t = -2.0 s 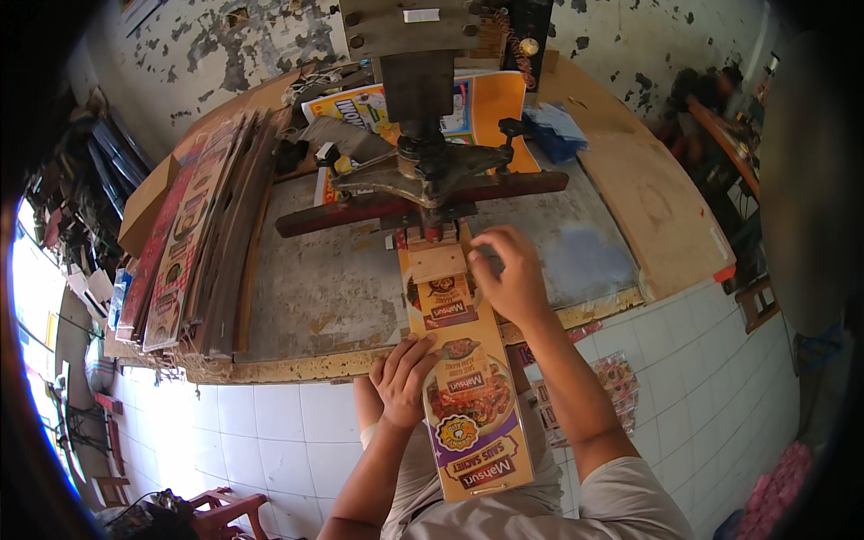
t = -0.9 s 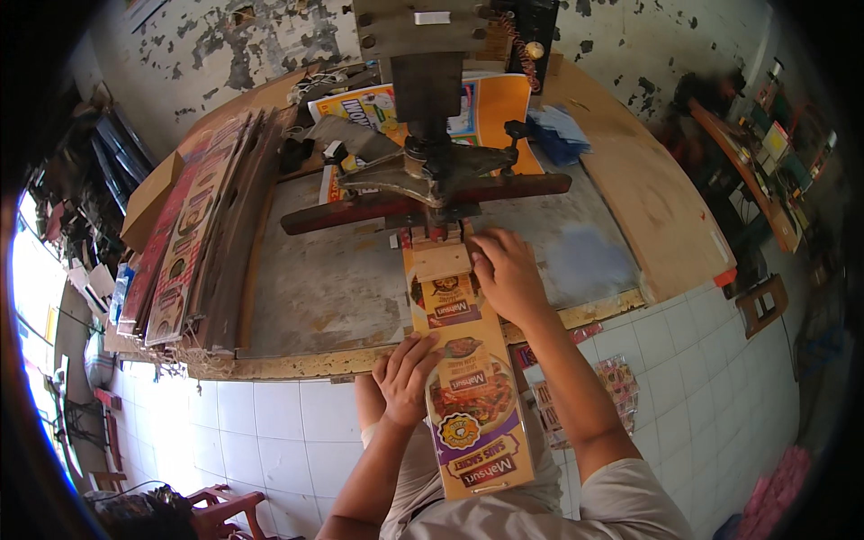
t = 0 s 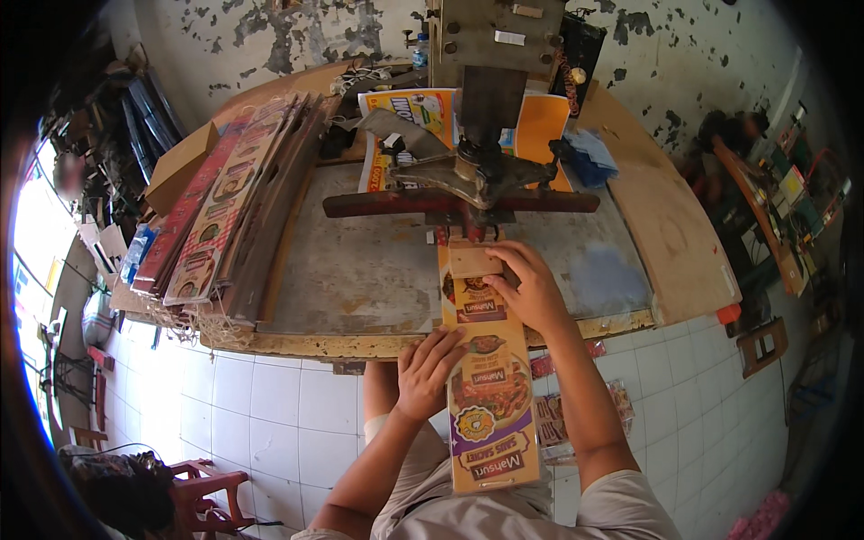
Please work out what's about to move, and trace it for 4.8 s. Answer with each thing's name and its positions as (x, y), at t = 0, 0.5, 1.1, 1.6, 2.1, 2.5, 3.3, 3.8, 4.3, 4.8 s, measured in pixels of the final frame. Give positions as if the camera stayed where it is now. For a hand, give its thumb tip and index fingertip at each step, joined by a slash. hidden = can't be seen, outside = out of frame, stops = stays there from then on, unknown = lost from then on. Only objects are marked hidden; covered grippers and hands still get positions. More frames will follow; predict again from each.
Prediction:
small wooden jig block: (474, 254) (538, 302) (613, 280) stops
left hand: (456, 366)/(461, 346) (414, 367)/(399, 350) stops
right hand: (486, 281)/(490, 254) (546, 345)/(558, 320) (582, 327)/(595, 309) (533, 354)/(545, 331) unknown

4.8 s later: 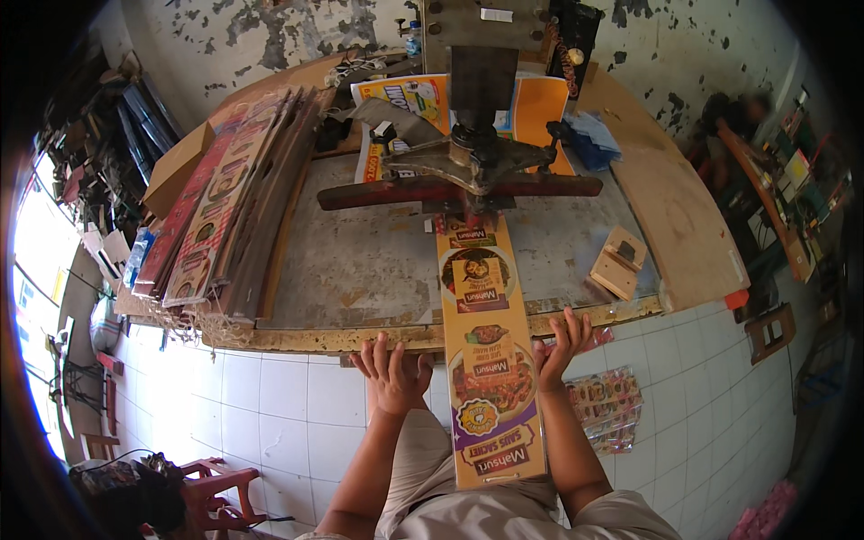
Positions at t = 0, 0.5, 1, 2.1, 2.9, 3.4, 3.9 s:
yellow printed Mahsuri cardboard strip: (487, 347) (487, 347) (487, 347) (482, 321) (476, 324) (478, 330) (476, 323)
left hand: (420, 358)/(399, 342) (422, 359)/(401, 337) (440, 397)/(426, 371) (440, 364)/(434, 348) (443, 379)/(445, 351) (449, 369)/(444, 334) (444, 364)/(441, 327)
right hand: (540, 342)/(552, 319) (539, 339)/(555, 315) (562, 363)/(563, 338) (525, 350)/(525, 329) (517, 350)/(516, 338) (525, 337)/(528, 320) (509, 333)/(513, 309)

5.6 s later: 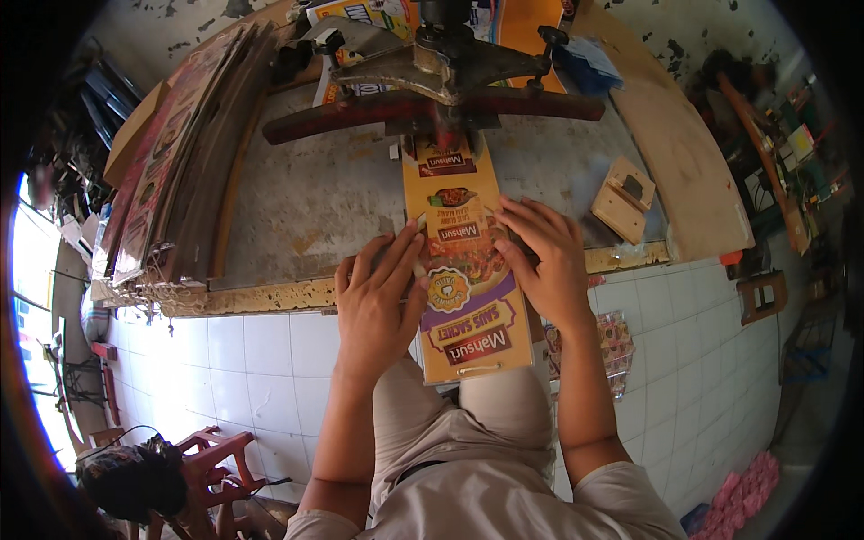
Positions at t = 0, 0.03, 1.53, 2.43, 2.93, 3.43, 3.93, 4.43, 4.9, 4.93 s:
small wooden jig block: (625, 200) (625, 200) (625, 200) (625, 200) (625, 200) (625, 202) (485, 260) (474, 263) stops
left hand: (421, 281)/(414, 240) (422, 281)/(415, 240) (420, 283)/(413, 241) (419, 283)/(416, 241) (420, 280)/(415, 241) (408, 297)/(414, 267) (414, 298)/(415, 269) (414, 300)/(409, 267) stops
right hand: (498, 243)/(501, 216) (498, 243)/(501, 216) (497, 247)/(502, 218) (496, 246)/(502, 217) (521, 246)/(522, 219) (622, 238)/(627, 216) (497, 321)/(495, 285) (602, 240)/(614, 214) (595, 237)/(602, 217) (594, 237)/(602, 217)

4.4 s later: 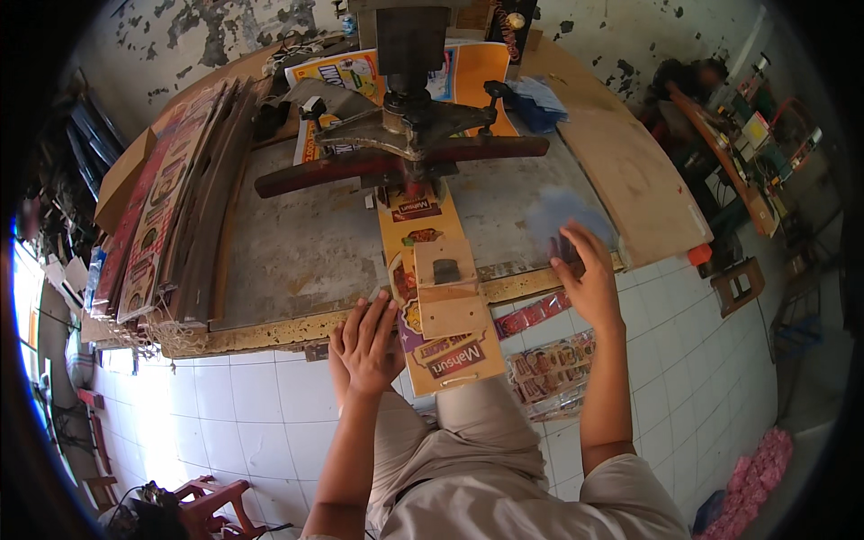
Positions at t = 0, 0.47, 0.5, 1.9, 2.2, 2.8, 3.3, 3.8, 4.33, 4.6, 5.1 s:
clear plastic sheet: hidden hidden hidden (563, 221) (552, 205) (563, 217) (587, 202) (623, 144) (575, 231) (581, 222) (571, 218)
right hand: (558, 258)/(565, 234) (552, 256)/(556, 238) (551, 256)/(556, 238) (534, 234)/(537, 226) (569, 203)/(571, 197) (597, 185)/(590, 187) (612, 170)/(612, 166) (645, 164)/(640, 162) (595, 229)/(596, 224) (599, 217)/(605, 213) (595, 205)/(600, 214)

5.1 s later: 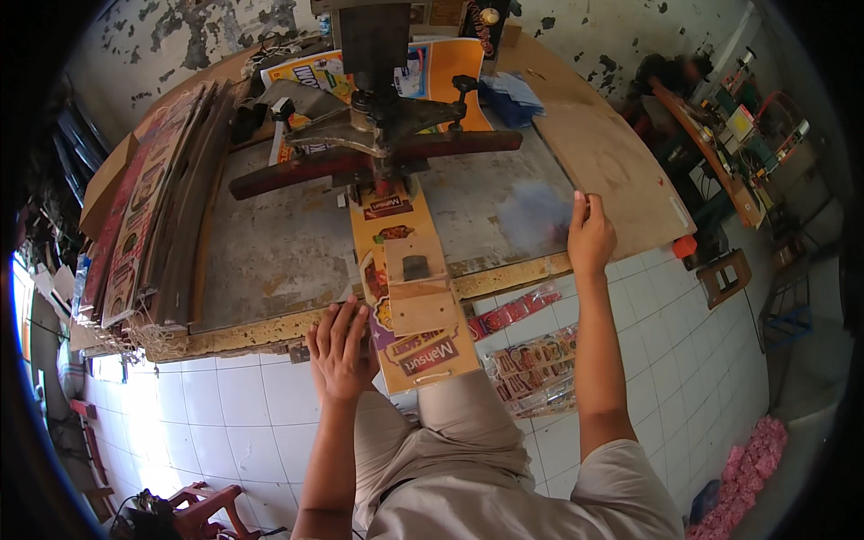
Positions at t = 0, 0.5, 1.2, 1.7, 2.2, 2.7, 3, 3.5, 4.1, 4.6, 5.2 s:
clear plastic sheet: (553, 209) (589, 239) (423, 349) (424, 260) (414, 251) (418, 258) stops
left hand: (371, 334)/(362, 307) (339, 348)/(322, 314) (407, 376)/(398, 325) (384, 289)/(372, 216) (370, 261)/(360, 228) (363, 259)/(353, 233) (361, 256)/(348, 226) (364, 259)/(361, 239) (367, 259)/(369, 242) (363, 273)/(373, 252) (369, 277)/(373, 248)
right hand: (577, 195)/(583, 205) (657, 219)/(608, 223) (471, 362)/(450, 292) (462, 245)/(469, 233) (460, 236)/(462, 217) (467, 238)/(470, 215) (471, 235)/(476, 211) (473, 233)/(475, 223) (467, 244)/(466, 223) (472, 258)/(459, 234) (465, 265)/(461, 241)

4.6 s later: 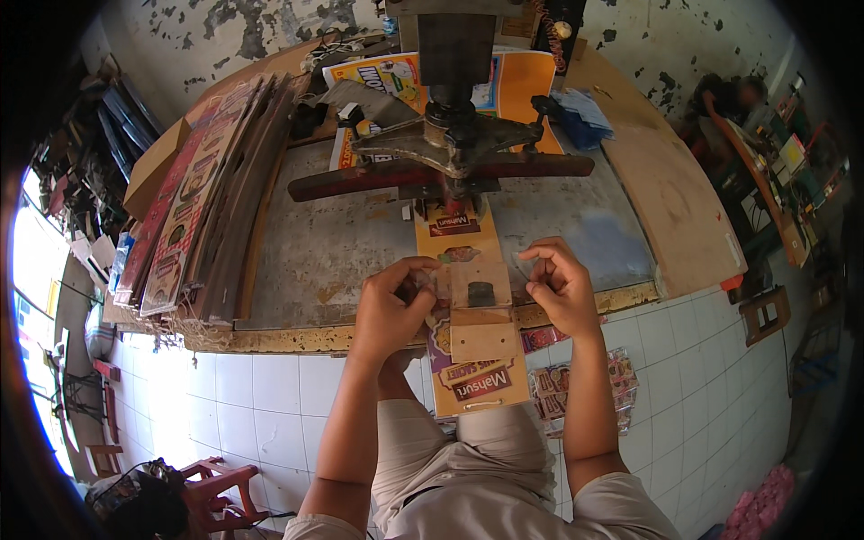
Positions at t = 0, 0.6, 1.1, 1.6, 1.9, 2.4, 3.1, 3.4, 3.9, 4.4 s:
small wooden jig block: (482, 312) (482, 312) (481, 312) (481, 311) (481, 311) (482, 311) (482, 310) (482, 311) (482, 311) (493, 290)
clear plastic sheet: (481, 281) (480, 281) (480, 283) (479, 282) (480, 282) (481, 283) (479, 281) (479, 280) (480, 280) (495, 258)
left hand: (420, 290)/(432, 269) (428, 296)/(435, 268) (446, 313)/(456, 291) (446, 310)/(452, 291) (446, 309)/(450, 291) (445, 308)/(448, 292) (444, 307)/(447, 289) (444, 306)/(448, 287) (425, 339)/(427, 315) (433, 333)/(434, 300)
right hand: (531, 284)/(522, 260) (526, 293)/(524, 269) (510, 309)/(512, 297) (508, 308)/(508, 296) (508, 308)/(508, 296) (509, 307)/(506, 296) (508, 305)/(505, 294) (508, 305)/(505, 294) (493, 364)/(495, 332) (504, 348)/(511, 311)

